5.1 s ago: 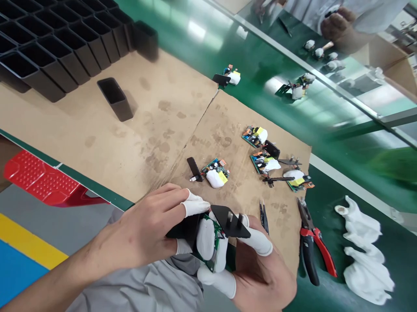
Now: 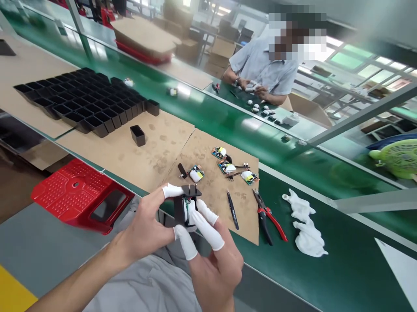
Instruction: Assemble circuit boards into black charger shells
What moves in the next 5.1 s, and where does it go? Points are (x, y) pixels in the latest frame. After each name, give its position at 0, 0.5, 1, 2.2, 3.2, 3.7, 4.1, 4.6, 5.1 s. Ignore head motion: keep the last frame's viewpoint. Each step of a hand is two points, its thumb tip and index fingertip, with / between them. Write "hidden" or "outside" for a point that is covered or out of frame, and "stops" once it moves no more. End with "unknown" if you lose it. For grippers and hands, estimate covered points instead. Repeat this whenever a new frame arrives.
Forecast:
black charger shell: (182, 211) (217, 278) outside (217, 200) (228, 197) (237, 201) (220, 187) (219, 187) (224, 192)
circuit board with plug cap: (190, 211) (220, 247) (236, 282) (220, 190) (233, 180) (240, 185) (224, 184) (224, 183) (232, 181)
left hand: (186, 218)/(188, 198) (203, 253)/(196, 228) (223, 277)/(213, 239) (193, 209)/(197, 195) (185, 192)/(183, 187) (186, 196)/(184, 190) (188, 196)/(185, 192) (188, 198)/(185, 194) (190, 197)/(185, 196)
right hand: (184, 232)/(196, 214) (217, 238)/(204, 221) (216, 251)/(201, 236) (206, 213)/(207, 198) (237, 215)/(237, 210) (243, 221)/(240, 216) (216, 213)/(219, 200) (216, 219)/(217, 199) (224, 214)/(231, 204)

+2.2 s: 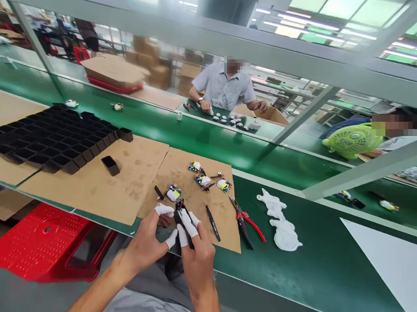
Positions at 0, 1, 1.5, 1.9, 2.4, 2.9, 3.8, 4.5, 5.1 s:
black charger shell: (180, 217) (194, 210) (201, 213) (183, 203) (182, 203) (187, 207) (190, 204) (198, 133) (182, 131)
circuit board with plug cap: (180, 206) (196, 193) (202, 196) (185, 200) (184, 199) (192, 195) (195, 202) (200, 132) (182, 128)
black charger shell: (111, 166) (111, 166) (111, 166) (111, 166) (111, 166) (111, 166) (111, 166) (111, 166) (130, 159)
left hand: (171, 228)/(172, 213) (159, 213)/(157, 208) (162, 217)/(159, 210) (163, 216)/(160, 212) (164, 217)/(160, 214) (165, 217)/(161, 216) (165, 219)/(163, 217) (133, 188)/(126, 180) (134, 167)/(127, 158)
right hand: (183, 229)/(180, 215) (211, 225)/(213, 219) (216, 230)/(216, 225) (192, 227)/(193, 213) (194, 233)/(188, 214) (199, 226)/(204, 215) (196, 227)/(203, 217) (200, 128)/(204, 126) (182, 199)/(168, 190)

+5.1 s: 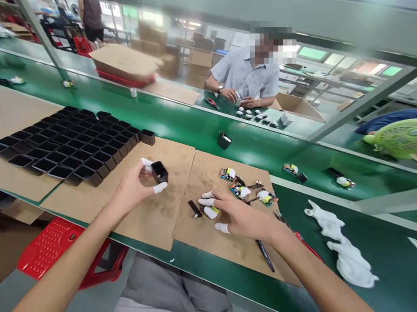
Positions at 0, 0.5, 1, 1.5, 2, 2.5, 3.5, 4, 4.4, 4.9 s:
black charger shell: (160, 173) (218, 202) (224, 219) (219, 219) (217, 219) (216, 218) (216, 217) (218, 209) (216, 206) (214, 201)
circuit board with plug cap: (210, 209) (257, 206) (246, 208) (235, 211) (232, 214) (229, 213) (227, 212) (223, 206) (221, 202) (219, 197)
left hand: (165, 184)/(156, 172) (216, 210)/(222, 188) (223, 231)/(231, 203) (220, 236)/(233, 203) (222, 239)/(230, 201) (219, 232)/(228, 203) (221, 234)/(225, 204) (222, 226)/(222, 199) (219, 220)/(219, 197) (219, 212)/(212, 197)
right hand: (222, 221)/(205, 211) (259, 214)/(250, 193) unknown

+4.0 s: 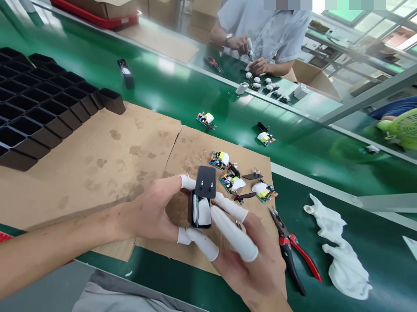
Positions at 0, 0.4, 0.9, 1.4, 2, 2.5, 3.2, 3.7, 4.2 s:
black charger shell: (198, 211) (192, 208) (188, 201) (236, 261) (205, 278) (205, 255) (269, 287) (222, 259) hidden
circuit board with plug cap: (202, 217) (197, 209) (195, 200) (229, 214) (215, 285) (213, 256) (263, 245) (232, 265) hidden
left hand: (200, 236)/(204, 199) (196, 228)/(199, 197) (199, 214)/(190, 194) (176, 188)/(178, 176) (172, 186)/(177, 178) (177, 185)/(179, 176) (179, 189)/(181, 181) (180, 190)/(182, 181) (193, 183)/(189, 175)

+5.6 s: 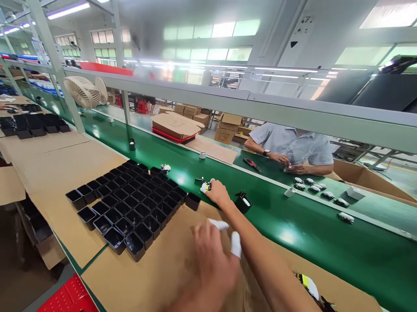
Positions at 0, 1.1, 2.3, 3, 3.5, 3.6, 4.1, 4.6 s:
black charger shell: (193, 202) outside outside outside outside outside outside outside
circuit board with plug cap: (206, 186) hidden hidden outside outside outside outside outside
left hand: (228, 235)/(227, 231) outside outside outside outside outside outside outside
right hand: (204, 188)/(208, 183) outside unknown

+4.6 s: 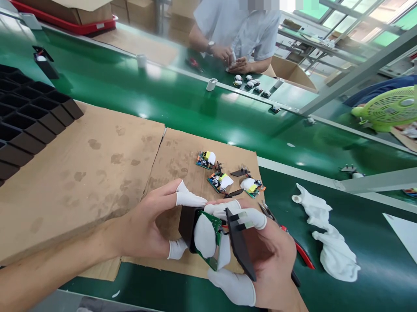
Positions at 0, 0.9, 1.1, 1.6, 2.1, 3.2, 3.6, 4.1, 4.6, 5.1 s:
circuit board with plug cap: (209, 237) (204, 231) (225, 243) (205, 235) (205, 234) (223, 242) (205, 241) (202, 236) (201, 228) (201, 227)
right hand: (201, 267)/(221, 220) (191, 265)/(212, 223) (208, 288)/(228, 219) (193, 271)/(212, 224) (199, 262)/(215, 218) (205, 278)/(223, 225) (202, 265)/(217, 225) (195, 263)/(212, 223) (192, 248)/(207, 210) (191, 248)/(210, 207)

